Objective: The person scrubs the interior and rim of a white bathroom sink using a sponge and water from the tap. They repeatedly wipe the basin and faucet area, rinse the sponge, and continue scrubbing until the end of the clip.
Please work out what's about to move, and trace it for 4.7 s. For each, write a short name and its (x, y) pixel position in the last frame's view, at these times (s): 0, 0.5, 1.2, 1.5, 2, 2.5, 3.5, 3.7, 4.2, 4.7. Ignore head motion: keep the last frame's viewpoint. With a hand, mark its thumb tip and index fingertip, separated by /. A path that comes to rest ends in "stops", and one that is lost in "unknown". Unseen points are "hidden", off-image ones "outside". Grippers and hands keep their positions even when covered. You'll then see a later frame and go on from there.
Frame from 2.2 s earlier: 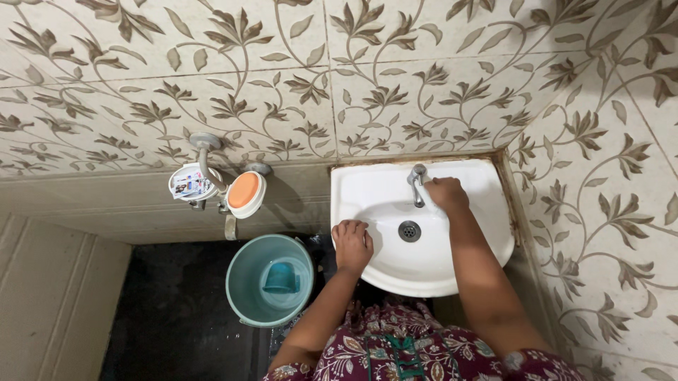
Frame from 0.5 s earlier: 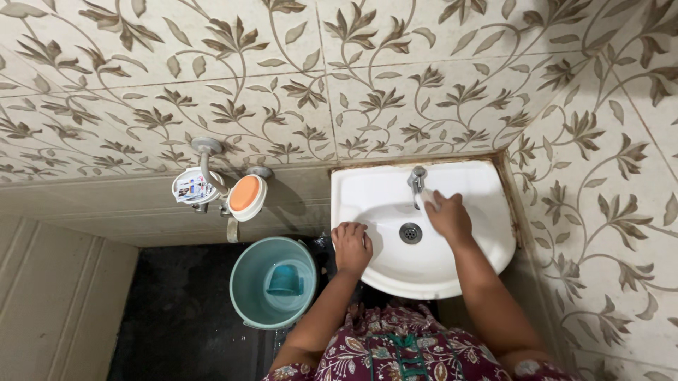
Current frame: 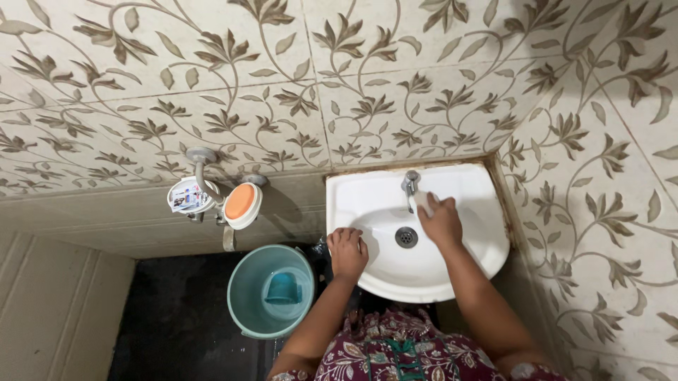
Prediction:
small white sponge: (423, 202) (423, 198) (433, 190) (420, 169) (420, 173) (422, 173) (421, 166) (422, 179) (423, 192) (430, 209)
right hand: (418, 209)/(428, 195) (417, 205)/(428, 192) (426, 199)/(435, 185) (411, 179)/(415, 161) (412, 184)/(416, 165) (412, 185)/(417, 167) (412, 176)/(417, 158) (412, 192)/(417, 173) (412, 204)/(416, 185) (423, 219)/(435, 199)

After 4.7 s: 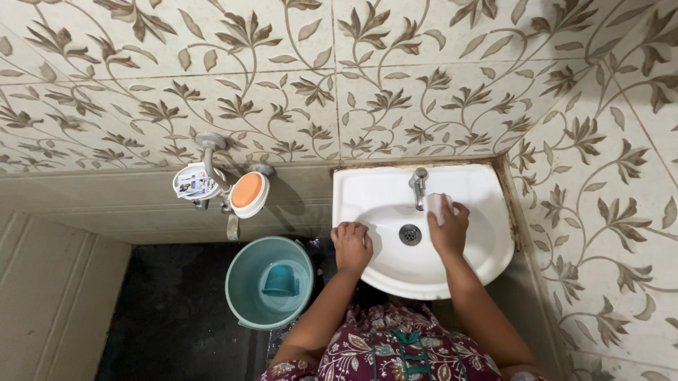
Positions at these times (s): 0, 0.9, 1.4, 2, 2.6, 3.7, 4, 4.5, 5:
small white sponge: (438, 206) (466, 182) (444, 178) (453, 182) (451, 180) (446, 182) (473, 179) (465, 185) (455, 186)
left hand: (365, 236)/(365, 230) (366, 237)/(366, 230) (366, 236)/(365, 229) (379, 207)/(377, 193) (379, 214)/(377, 199) (377, 222)/(374, 205) stops
right hand: (429, 217)/(443, 197) (455, 187)/(469, 174) (439, 191)/(446, 174) (438, 193)/(448, 175) (440, 193)/(447, 173) (435, 194)/(442, 174) (459, 190)/(469, 172) (451, 198)/(460, 178) (443, 199)/(452, 179)

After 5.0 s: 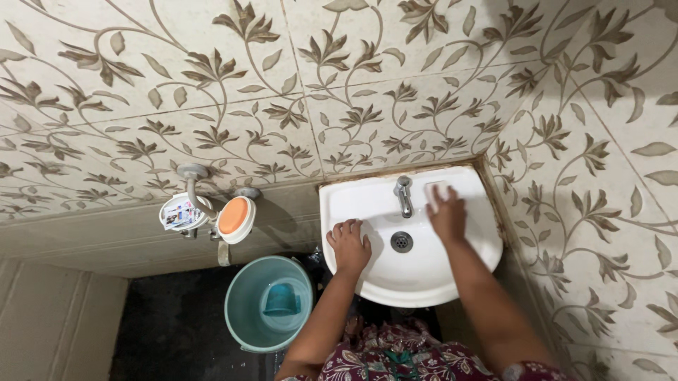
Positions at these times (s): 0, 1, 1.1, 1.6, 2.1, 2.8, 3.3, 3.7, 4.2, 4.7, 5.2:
small white sponge: (436, 193) (424, 194) (425, 191) (446, 186) (439, 186) (440, 183) (440, 199) (373, 207) (359, 197) (381, 191) (377, 189)
left hand: (365, 239)/(359, 222) (370, 237)/(366, 220) (371, 238)/(367, 221) (370, 237)/(366, 220) (369, 237)/(364, 219) (370, 238)/(365, 221) (375, 235)/(371, 218) (361, 233)/(347, 211) (365, 216)/(354, 199) (391, 208)/(387, 186) (384, 204)/(383, 182)
right hand: (426, 206)/(432, 186) (417, 209)/(421, 189) (418, 205)/(422, 185) (431, 201)/(438, 181) (430, 197)/(438, 178) (429, 194)/(438, 174) (429, 211)/(438, 194) (371, 221)/(377, 203) (375, 221)/(369, 202) (417, 215)/(416, 198) (414, 220)/(414, 204)

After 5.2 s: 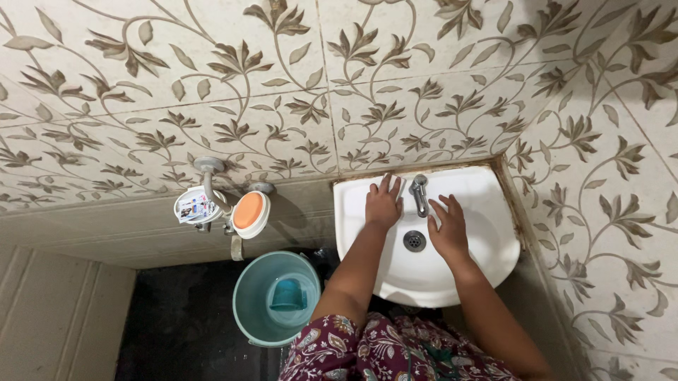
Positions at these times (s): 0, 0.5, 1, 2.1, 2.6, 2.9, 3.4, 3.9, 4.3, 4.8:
small white sponge: (392, 185) (391, 186) (394, 189) (360, 196) (396, 195) (350, 193) (375, 191) (391, 197) (353, 193) (367, 194)
left hand: (399, 201)/(398, 179) (399, 203)/(397, 179) (403, 206)/(400, 181) (376, 211)/(369, 189) (406, 212)/(401, 189) (367, 207)/(361, 190) (386, 205)/(380, 184) (399, 214)/(394, 190) (366, 208)/(356, 188) (379, 207)/(371, 185)
right hand: (430, 218)/(431, 202) (431, 218)/(431, 203) (428, 218)/(429, 202) (418, 219)/(418, 202) (419, 221)/(419, 204) (415, 223)/(415, 205) (416, 224)/(416, 207) (419, 224)/(419, 207) (414, 226)/(414, 210) (426, 226)/(423, 210)

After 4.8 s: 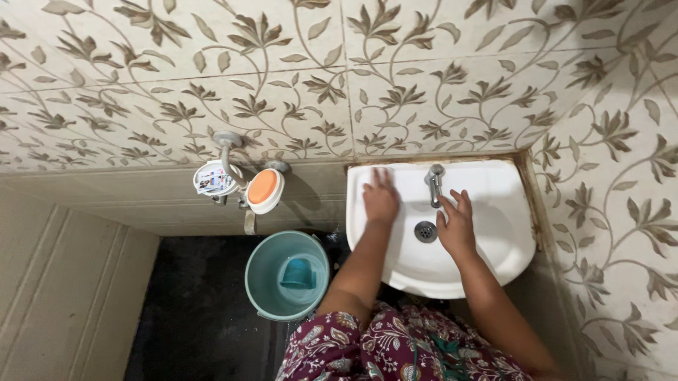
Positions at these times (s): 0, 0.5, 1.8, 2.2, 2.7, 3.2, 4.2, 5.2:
small white sponge: (381, 178) (393, 192) (441, 222) (456, 224) (448, 222) (384, 183) (345, 173) (346, 172)
left hand: (393, 191)/(386, 169) (399, 208)/(397, 183) (448, 237)/(422, 206) (456, 242)/(448, 206) (444, 248)/(462, 221) (366, 225)/(353, 204) (351, 216)/(336, 205) (354, 216)/(324, 206)
right hand: (439, 214)/(437, 198) (448, 218)/(448, 201) (442, 230)/(447, 220) (447, 233)/(465, 219) (437, 227)/(456, 222) (384, 202)/(381, 182) (353, 191)/(341, 176) (353, 192)/(341, 176)

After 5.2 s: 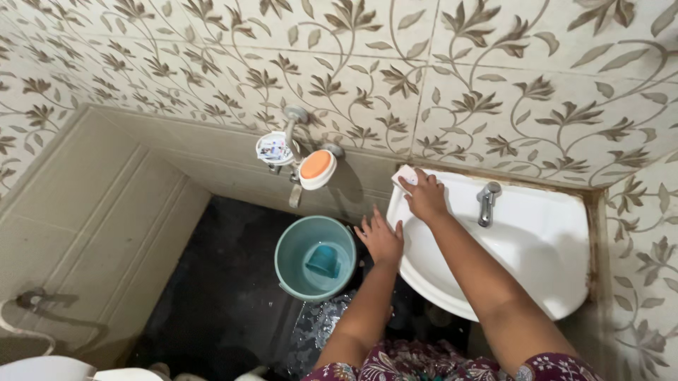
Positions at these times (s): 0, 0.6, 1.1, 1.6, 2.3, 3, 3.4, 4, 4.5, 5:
small white sponge: (405, 178) (399, 202) (415, 211) (409, 179) (396, 192) (382, 200) (383, 205) (385, 214) (387, 220) (383, 223)
left hand: (402, 223)/(374, 206) (400, 224)/(373, 211) (416, 229)/(395, 219) (416, 239)/(391, 221) (386, 233)/(376, 218) (372, 230)/(366, 219) (373, 224)/(366, 212) (360, 229)/(351, 216) (355, 236)/(346, 219) (355, 234)/(344, 220)
right hand: (406, 199)/(399, 181) (403, 222)/(391, 204) (418, 228)/(406, 208) (416, 202)/(402, 181) (406, 210)/(390, 194) (384, 198)/(385, 187) (381, 189)/(383, 185) (387, 195)/(385, 181) (382, 218)/(381, 207) (382, 217)/(381, 209)

